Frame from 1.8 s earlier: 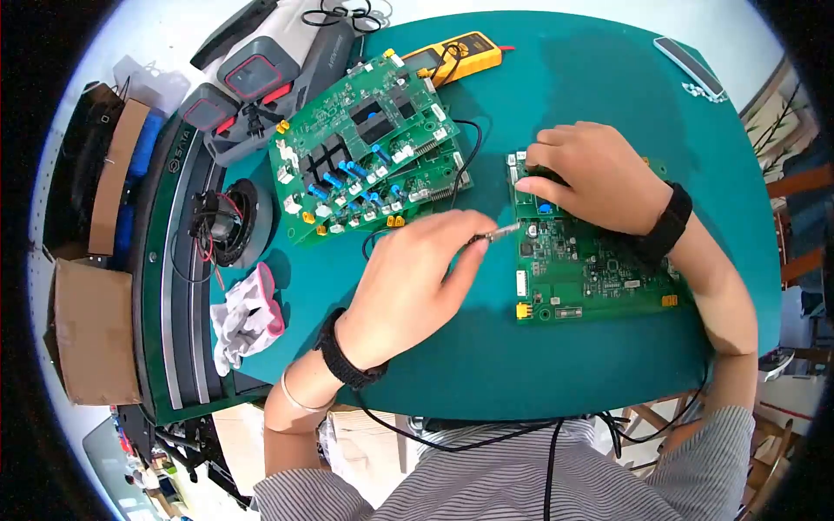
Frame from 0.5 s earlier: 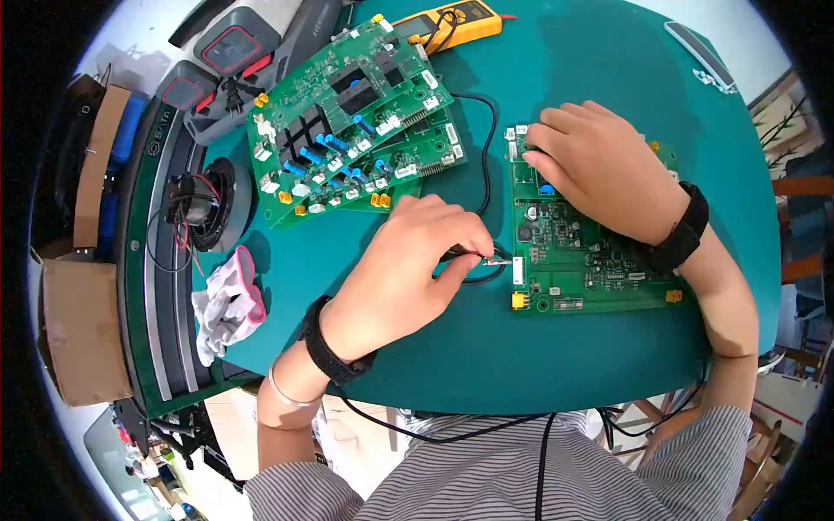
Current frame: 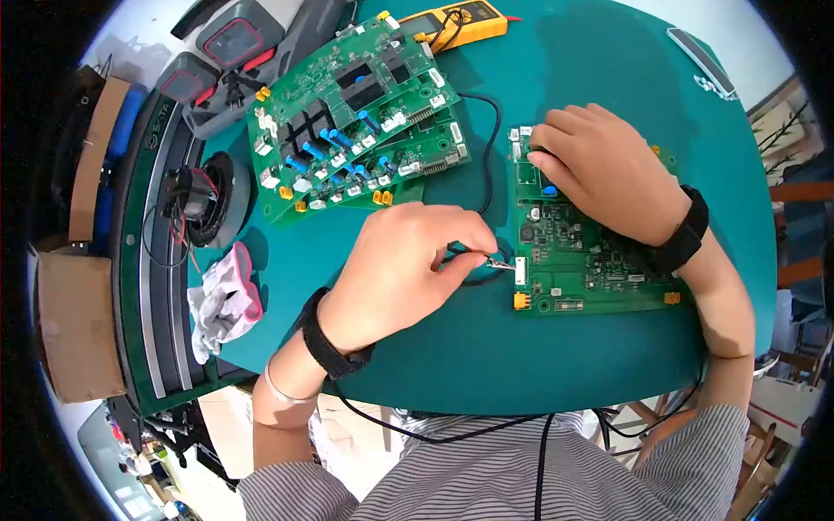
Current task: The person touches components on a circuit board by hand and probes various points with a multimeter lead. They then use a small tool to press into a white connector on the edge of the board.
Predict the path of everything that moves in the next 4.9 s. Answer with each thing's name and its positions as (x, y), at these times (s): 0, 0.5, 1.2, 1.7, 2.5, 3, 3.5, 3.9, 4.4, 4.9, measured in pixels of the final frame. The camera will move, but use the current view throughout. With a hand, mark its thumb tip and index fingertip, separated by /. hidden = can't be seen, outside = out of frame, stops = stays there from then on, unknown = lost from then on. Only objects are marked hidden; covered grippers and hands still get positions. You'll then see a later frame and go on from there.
metal-tipped test probe with black lead: (489, 262) (483, 260) (485, 269) (481, 254) (494, 270) (495, 273) (496, 271) (493, 281) (492, 268) (492, 268)
left hand: (473, 259)/(485, 249) (465, 262)/(481, 250) (478, 282)/(490, 257) (467, 255)/(489, 239) (469, 267)/(487, 262) (475, 277)/(487, 271) (474, 274)/(489, 268) (476, 280)/(488, 272) (473, 268)/(481, 259) (474, 268)/(481, 261)

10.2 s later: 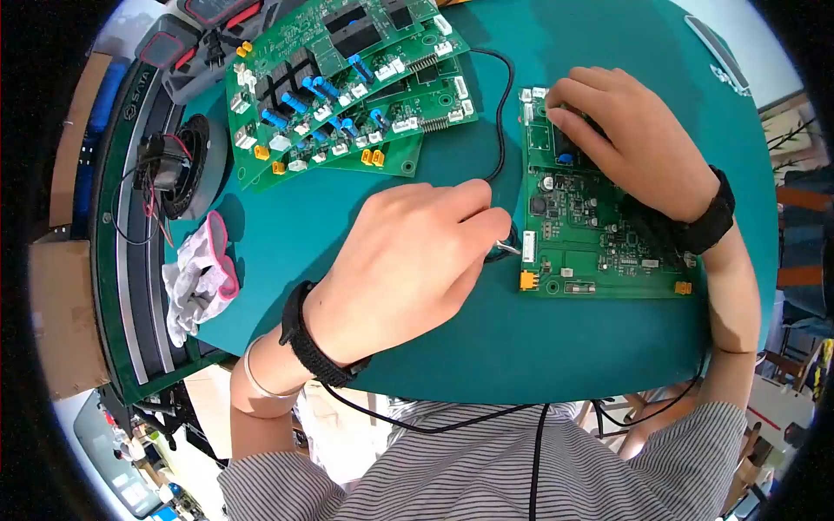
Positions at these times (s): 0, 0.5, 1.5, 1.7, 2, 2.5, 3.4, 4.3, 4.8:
left hand: (474, 247)/(488, 238) (468, 245)/(488, 236) (470, 244)/(490, 235) (468, 247)/(488, 235) (473, 248)/(491, 235) (488, 246)/(502, 230) (492, 259)/(498, 230) (479, 244)/(492, 229) (476, 249)/(489, 232)

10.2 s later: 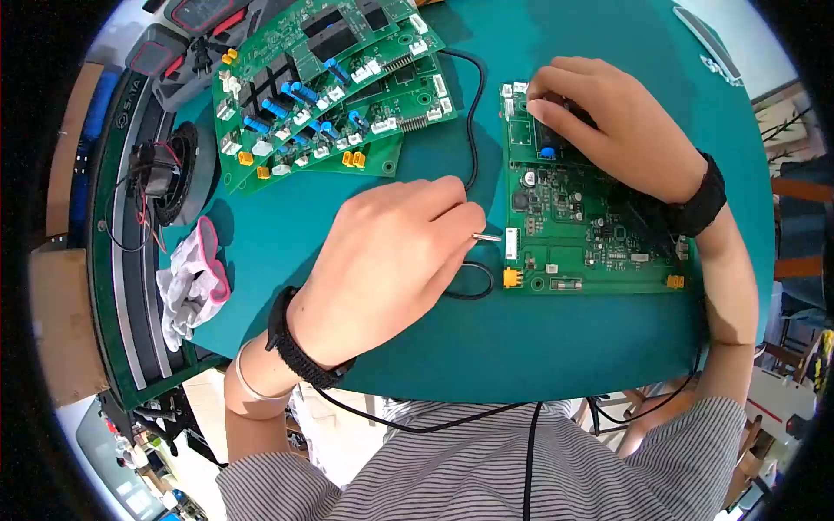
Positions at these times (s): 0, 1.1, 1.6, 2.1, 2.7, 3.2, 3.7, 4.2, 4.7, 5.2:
metal-tipped test probe with black lead: (481, 236) (486, 237) (489, 246) (489, 236) (492, 240) (487, 242) (494, 253) (499, 244) (512, 309) (504, 278)
left hand: (456, 243)/(464, 228) (459, 243)/(464, 229) (461, 251)/(467, 238) (469, 245)/(475, 234) (464, 244)/(476, 231) (464, 248)/(473, 238) (464, 255)/(482, 245) (472, 248)/(481, 238) (490, 306)/(499, 300) (486, 285)/(493, 275)
right hand: (535, 107)/(556, 103) (535, 97)/(540, 90) (535, 111)/(547, 102) (536, 112)/(548, 104) (535, 114)/(550, 110) (538, 115)/(552, 110) unknown

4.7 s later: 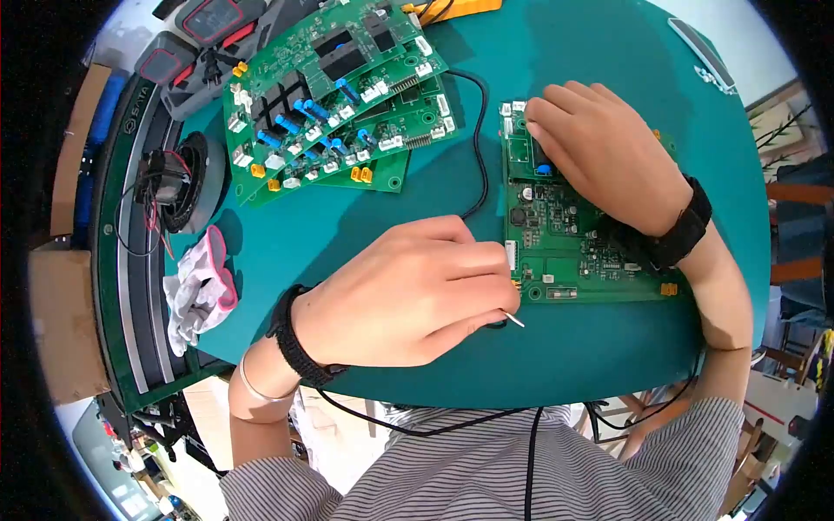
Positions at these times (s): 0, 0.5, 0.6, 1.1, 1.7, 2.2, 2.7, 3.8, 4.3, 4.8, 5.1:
metal-tipped test probe with black lead: (511, 317) (503, 288) (499, 275) (515, 304) (519, 327) (486, 258) hidden (494, 286) (497, 269) (498, 294) (497, 294)
left hand: (489, 314)/(498, 308) (486, 295)/(492, 285) (479, 280)/(484, 273) (494, 308)/(508, 299) (493, 329)/(501, 320) (466, 257)/(475, 244) (462, 297)/(491, 285) (469, 288)/(484, 274) (465, 273)/(476, 262) (465, 294)/(476, 287) (464, 294)/(478, 285)

